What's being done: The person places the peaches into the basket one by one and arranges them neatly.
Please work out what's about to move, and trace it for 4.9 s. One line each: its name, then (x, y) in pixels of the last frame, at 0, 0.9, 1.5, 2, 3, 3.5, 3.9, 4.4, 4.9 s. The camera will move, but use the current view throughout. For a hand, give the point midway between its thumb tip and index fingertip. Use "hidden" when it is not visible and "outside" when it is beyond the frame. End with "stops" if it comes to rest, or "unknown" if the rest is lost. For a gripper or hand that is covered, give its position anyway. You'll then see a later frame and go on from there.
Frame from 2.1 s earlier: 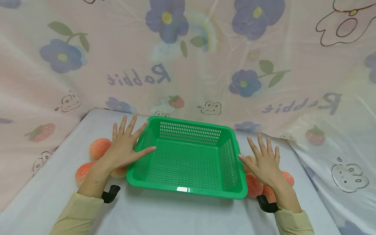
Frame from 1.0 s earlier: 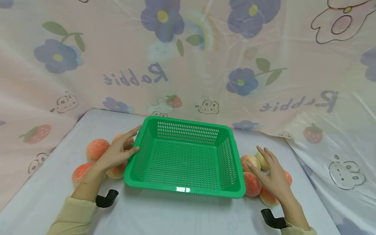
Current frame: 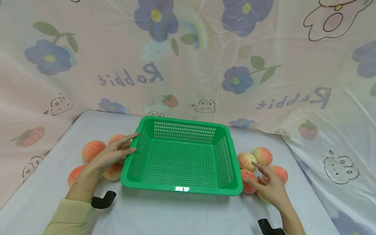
red-orange peach: (248, 181) (249, 180) (256, 168) (254, 157) (231, 137) (216, 135) (209, 137) (206, 144) (206, 146)
right hand: (251, 172) (247, 178) (262, 163) (260, 151) (234, 132) (219, 129) (211, 132) (207, 138) (208, 141)

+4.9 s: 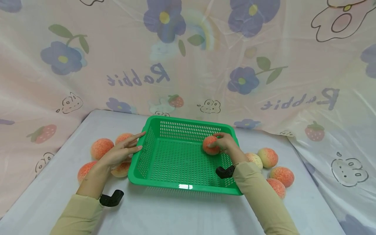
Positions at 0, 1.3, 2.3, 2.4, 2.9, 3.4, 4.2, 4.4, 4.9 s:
speckled orange-yellow peach: (254, 161) (254, 161) (254, 161) (254, 161) (254, 161) (255, 164) (258, 156) (259, 151) (248, 138)
right hand: (213, 141) (229, 132) (254, 143) (254, 145) (255, 152) (251, 158) (257, 147) (257, 142) (249, 128)

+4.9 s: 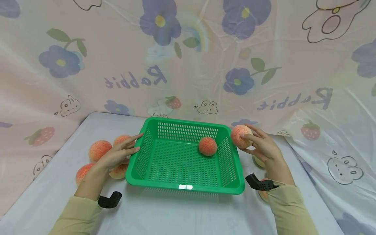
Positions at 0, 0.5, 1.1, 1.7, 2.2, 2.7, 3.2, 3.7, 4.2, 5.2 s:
speckled orange-yellow peach: (241, 136) (218, 131) (199, 133) (182, 135) (169, 138) (161, 142) stops
right hand: (245, 128) (222, 124) (201, 126) (183, 128) (170, 131) (162, 135) (166, 136) (165, 134) (171, 130) (202, 129)

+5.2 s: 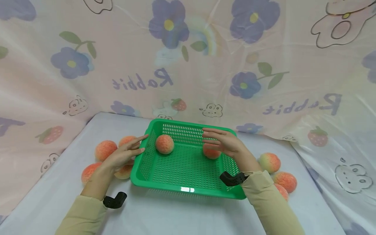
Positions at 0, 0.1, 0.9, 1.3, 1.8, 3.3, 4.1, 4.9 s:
pale yellow blushed peach: (270, 163) (270, 163) (270, 163) (270, 163) (270, 163) (269, 163) (263, 152) (248, 138)
right hand: (207, 132) (209, 132) (240, 135) (260, 139) (275, 140) (269, 155) (262, 143) (248, 131)

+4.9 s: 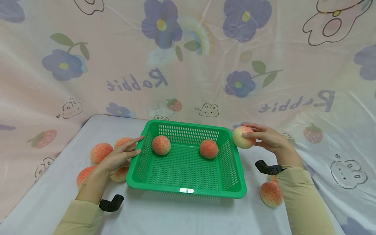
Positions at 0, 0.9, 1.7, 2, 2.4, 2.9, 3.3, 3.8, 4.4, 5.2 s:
pale yellow blushed peach: (244, 137) (215, 135) (195, 135) (187, 138) (182, 142) (179, 147) stops
right hand: (244, 130) (215, 127) (194, 128) (186, 132) (181, 136) (177, 140) (179, 140) (186, 136) (207, 136) (246, 149)

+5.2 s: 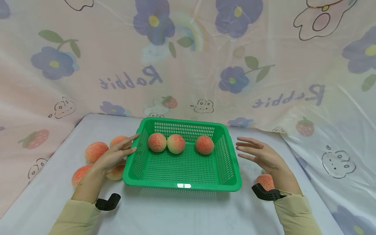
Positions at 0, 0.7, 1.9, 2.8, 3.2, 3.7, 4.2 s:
orange-pink peach: (265, 183) (265, 183) (268, 188) (267, 187) (263, 177) (257, 159) (243, 143)
right hand: (241, 144) (263, 156) (271, 176) (269, 180) (266, 171) (262, 152) (247, 135)

